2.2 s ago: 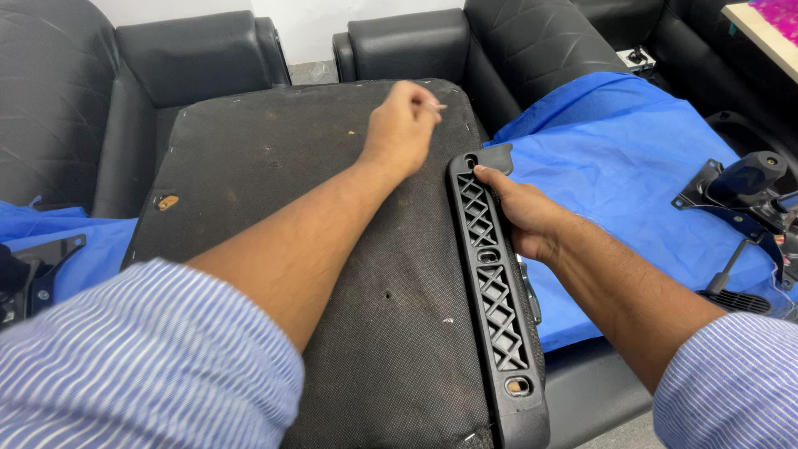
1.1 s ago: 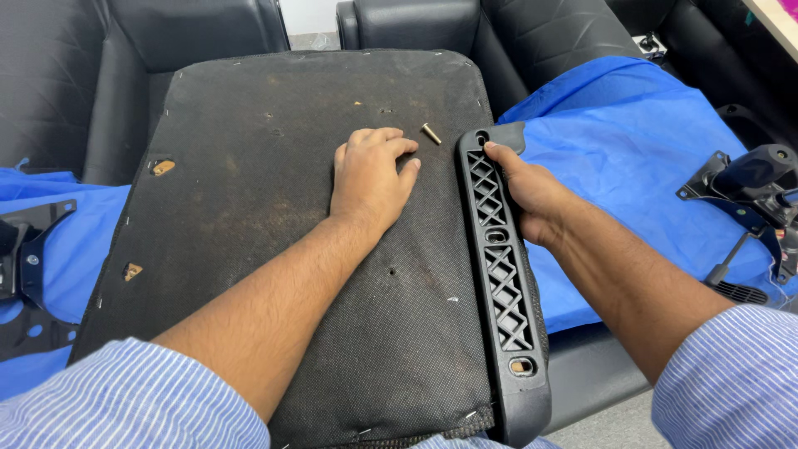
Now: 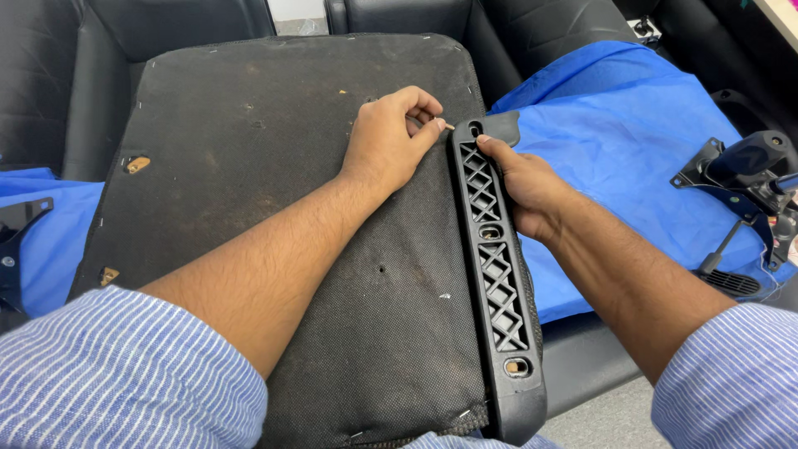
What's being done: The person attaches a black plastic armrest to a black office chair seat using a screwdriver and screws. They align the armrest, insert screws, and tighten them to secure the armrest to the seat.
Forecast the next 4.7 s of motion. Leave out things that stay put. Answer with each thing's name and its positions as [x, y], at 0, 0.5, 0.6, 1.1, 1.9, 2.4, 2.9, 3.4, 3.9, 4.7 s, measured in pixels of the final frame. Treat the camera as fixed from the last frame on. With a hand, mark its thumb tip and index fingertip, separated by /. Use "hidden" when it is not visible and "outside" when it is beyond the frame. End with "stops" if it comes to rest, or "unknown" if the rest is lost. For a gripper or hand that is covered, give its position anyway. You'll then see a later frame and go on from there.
brass-coloured screw: [445, 125] [465, 114] [468, 115] [472, 119] [479, 125] [478, 129] stops
left hand: [441, 122]/[436, 115] [460, 106]/[458, 97] [465, 107]/[462, 95] [478, 126]/[478, 119] [474, 122]/[490, 105] [479, 119]/[489, 109] [484, 123]/[502, 99] [487, 114]/[490, 102] [473, 113]/[470, 111] [483, 119]/[468, 115]

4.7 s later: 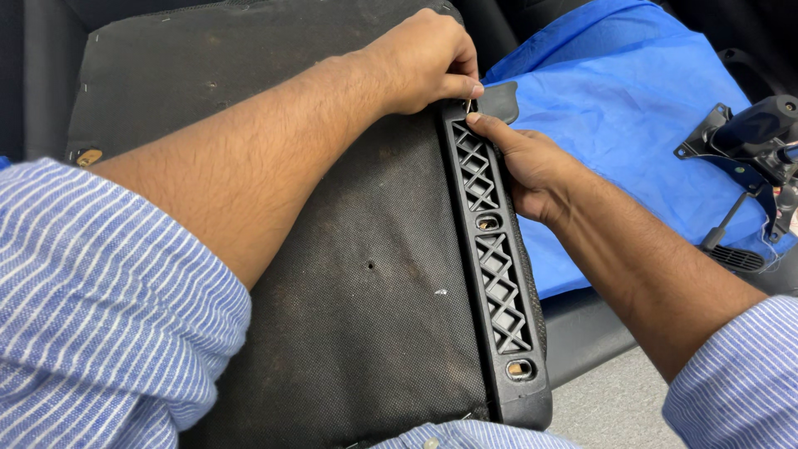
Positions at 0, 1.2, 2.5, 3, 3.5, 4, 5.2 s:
left hand: [481, 92]/[464, 88] [476, 90]/[482, 69] [468, 90]/[481, 50] [472, 91]/[482, 62] [480, 94]/[472, 91] stops

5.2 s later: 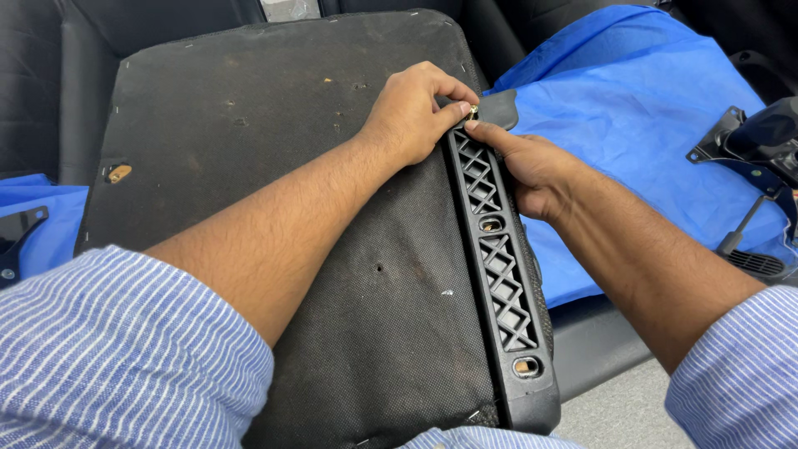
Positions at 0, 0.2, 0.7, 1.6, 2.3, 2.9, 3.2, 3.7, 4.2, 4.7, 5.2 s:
black plastic armrest: [496, 246] [497, 247] [502, 259] stops
left hand: [470, 104]/[471, 105] [505, 137]/[498, 132] [528, 270]/[532, 260] [460, 317]/[526, 256] [553, 313]/[491, 258] [549, 288]/[491, 258] [539, 296]/[500, 271] [538, 299]/[507, 268] [540, 297]/[513, 267] [539, 298]/[512, 268] [537, 294]/[505, 266]
right hand: [473, 127]/[462, 149] [471, 134]/[463, 148] [473, 128]/[461, 170] [472, 135]/[463, 174] [468, 130]/[463, 176] [473, 129]/[478, 196] [469, 135]/[460, 171] [468, 137]/[461, 177] [471, 134]/[470, 188] [477, 130]/[470, 185] [557, 146]/[521, 176]

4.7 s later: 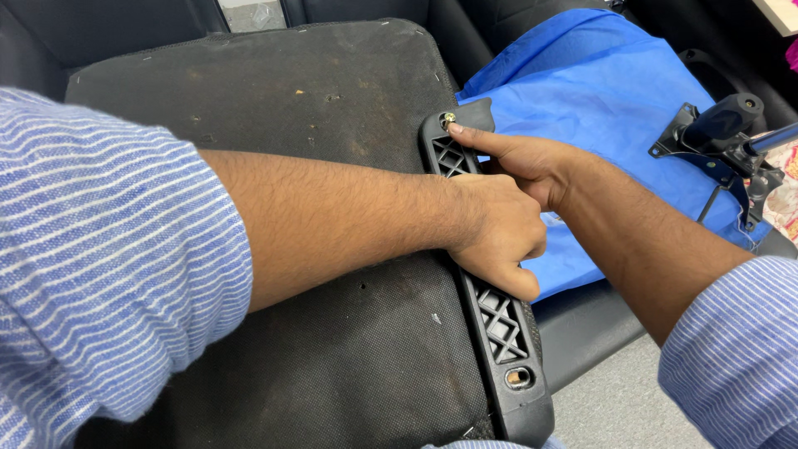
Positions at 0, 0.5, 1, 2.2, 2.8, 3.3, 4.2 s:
black-handled screwdriver: hidden hidden hidden [577, 123] [509, 66] [550, 19] outside
right hand: [456, 126]/[452, 182] [534, 139]/[501, 171] [504, 238]/[505, 224] [598, 109]/[582, 95] [520, 89]/[498, 26] [548, 6]/outside [490, 12]/[500, 6]

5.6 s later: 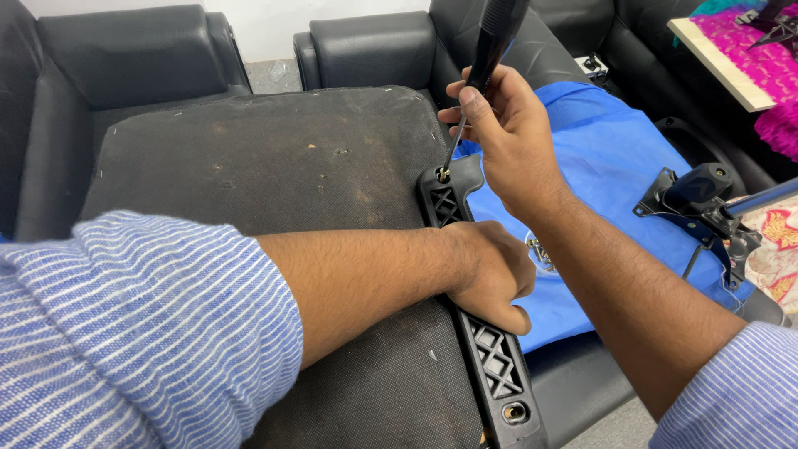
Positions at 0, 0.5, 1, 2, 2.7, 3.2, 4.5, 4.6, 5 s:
right hand: [469, 91]/[463, 80] [452, 93]/[458, 81] [466, 82]/[456, 82] [475, 77]/[458, 70] [468, 79]/[449, 81] [442, 92]/[443, 102] [444, 90]/[449, 86] [459, 86]/[448, 80] [459, 92]/[445, 92]

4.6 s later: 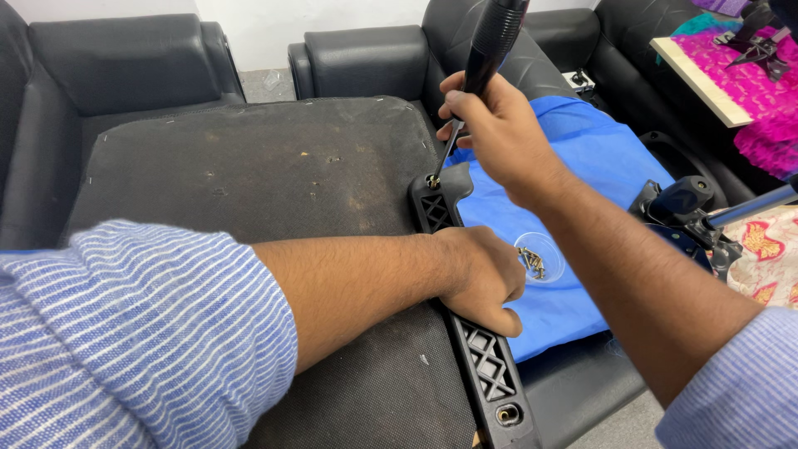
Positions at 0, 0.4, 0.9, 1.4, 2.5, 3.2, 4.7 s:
right hand: [452, 98]/[442, 91] [453, 103]/[439, 103] [445, 107]/[455, 112] [457, 99]/[449, 98] [442, 101]/[448, 110] [456, 101]/[449, 99] [445, 103]/[448, 91]

